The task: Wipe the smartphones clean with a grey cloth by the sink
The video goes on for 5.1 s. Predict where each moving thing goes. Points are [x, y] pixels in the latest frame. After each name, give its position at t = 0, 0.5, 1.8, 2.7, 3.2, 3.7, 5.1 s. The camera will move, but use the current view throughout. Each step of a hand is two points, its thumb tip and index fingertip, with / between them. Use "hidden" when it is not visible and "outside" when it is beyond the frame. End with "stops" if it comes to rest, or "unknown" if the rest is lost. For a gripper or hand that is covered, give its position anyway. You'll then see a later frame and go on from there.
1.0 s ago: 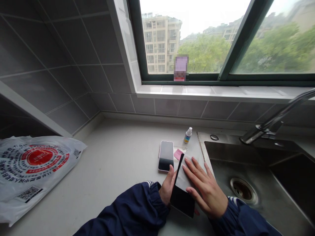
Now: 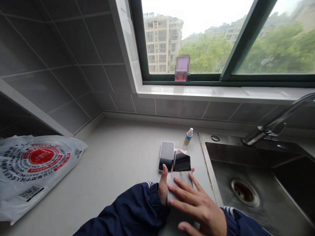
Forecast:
silver smartphone with black screen: [181, 180] [181, 180] [185, 181] [186, 182] [188, 188] [187, 187] hidden
grey cleaning cloth: [180, 190] [181, 190] [184, 190] [186, 187] [189, 181] [193, 176] [198, 186]
left hand: [164, 163]/[193, 170] [165, 164]/[194, 172] [169, 166]/[195, 173] [175, 166]/[195, 170] stops
right hand: [181, 225]/[170, 200] [181, 208]/[171, 200] [182, 200]/[173, 190] [185, 197]/[177, 182] [187, 189]/[181, 172] [194, 179]/[194, 160] [195, 181]/[192, 186]

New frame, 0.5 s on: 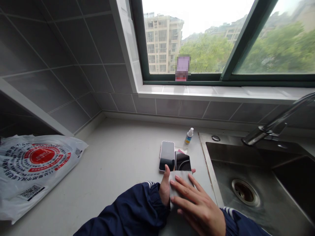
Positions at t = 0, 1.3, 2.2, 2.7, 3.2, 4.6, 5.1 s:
silver smartphone with black screen: [182, 180] [186, 181] [187, 182] [189, 187] [187, 187] hidden [189, 194]
grey cleaning cloth: [182, 190] [185, 190] [187, 187] [189, 181] [194, 175] [198, 185] [203, 180]
left hand: [165, 164]/[194, 172] [169, 166]/[196, 173] [176, 166]/[196, 170] [174, 168]/[194, 167] [176, 166]/[197, 166] unknown
right hand: [181, 207]/[172, 200] [183, 200]/[174, 190] [186, 197]/[177, 182] [187, 189]/[181, 171] [194, 178]/[195, 160] [196, 180]/[192, 186] [199, 171]/[195, 178]

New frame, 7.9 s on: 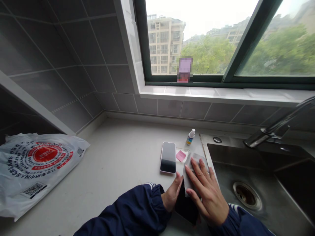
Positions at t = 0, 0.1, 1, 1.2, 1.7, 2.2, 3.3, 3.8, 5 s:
silver smartphone with black screen: [190, 193] [189, 190] [190, 190] [189, 190] [189, 190] [184, 183] hidden [190, 188] [187, 185]
grey cleaning cloth: [196, 174] [193, 176] [190, 177] [188, 185] [186, 183] [182, 189] [183, 182] [194, 172] [204, 173]
left hand: [179, 171]/[197, 169] [177, 168]/[196, 166] [177, 169]/[195, 168] [176, 167]/[198, 172] [175, 168]/[198, 172] [169, 163]/[194, 174] unknown
right hand: [189, 188]/[187, 168] [186, 192]/[182, 172] [189, 193]/[183, 174] [190, 197]/[181, 185] [186, 201]/[178, 184] [184, 226]/[174, 195] [185, 204]/[178, 180] [201, 177]/[198, 161] [207, 172]/[198, 166]

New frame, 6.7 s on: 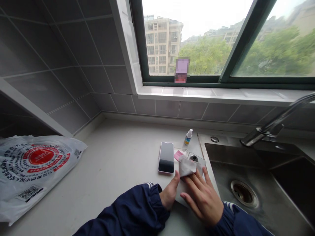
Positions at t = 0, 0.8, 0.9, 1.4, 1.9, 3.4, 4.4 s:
silver smartphone with black screen: [190, 181] [187, 179] [185, 176] [187, 179] [187, 181] [191, 187] [191, 187]
grey cleaning cloth: [188, 167] [183, 170] [184, 171] [198, 160] [192, 163] stops
left hand: [178, 170]/[193, 168] [174, 167]/[192, 165] [171, 165]/[189, 163] [172, 166]/[187, 163] [174, 168]/[189, 165] [188, 179]/[195, 166] [184, 176]/[193, 169]
right hand: [184, 193]/[181, 173] [182, 194]/[179, 175] [183, 193]/[179, 175] [193, 179]/[195, 161] [191, 185]/[185, 168] [191, 181]/[193, 162] [193, 180]/[192, 162]

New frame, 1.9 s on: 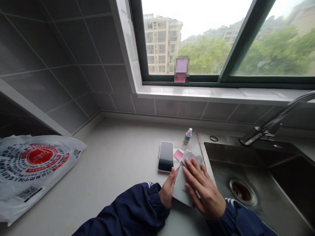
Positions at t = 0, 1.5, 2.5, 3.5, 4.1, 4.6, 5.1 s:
silver smartphone with black screen: [187, 180] [190, 185] [190, 186] [192, 187] [192, 188] [190, 185] [189, 184]
left hand: [174, 167]/[188, 164] [188, 178]/[194, 165] [184, 175]/[192, 168] [186, 182]/[197, 173] [185, 181]/[197, 174] [183, 178]/[196, 171] [181, 176]/[194, 170]
right hand: [191, 184]/[185, 167] [191, 180]/[192, 161] [192, 179]/[191, 161] [199, 174]/[201, 162] [203, 173]/[202, 161] [200, 174]/[200, 161] [197, 177]/[198, 160]

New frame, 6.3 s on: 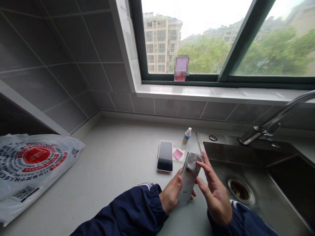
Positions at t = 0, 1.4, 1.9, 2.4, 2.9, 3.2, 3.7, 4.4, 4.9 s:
silver smartphone with black screen: [189, 178] [186, 178] [186, 175] [186, 176] [192, 186] [194, 191] [189, 183] [193, 193] [193, 193]
grey cleaning cloth: [193, 163] [188, 173] [189, 177] [189, 183] [195, 179] [199, 178] [191, 182] [202, 173] [199, 171]
left hand: [180, 176]/[189, 170] [177, 171]/[185, 167] [178, 172]/[185, 165] [179, 173]/[185, 163] [185, 179]/[196, 175] [190, 186]/[200, 186] [179, 172]/[194, 173] [189, 186]/[198, 179] [189, 185]/[198, 180]
right hand: [199, 178]/[197, 163] [195, 180]/[191, 166] [195, 177]/[190, 164] [193, 177]/[190, 164] [198, 171]/[210, 156] [203, 169]/[205, 157] [193, 174]/[200, 157] [203, 168]/[212, 155] [204, 174]/[201, 171]

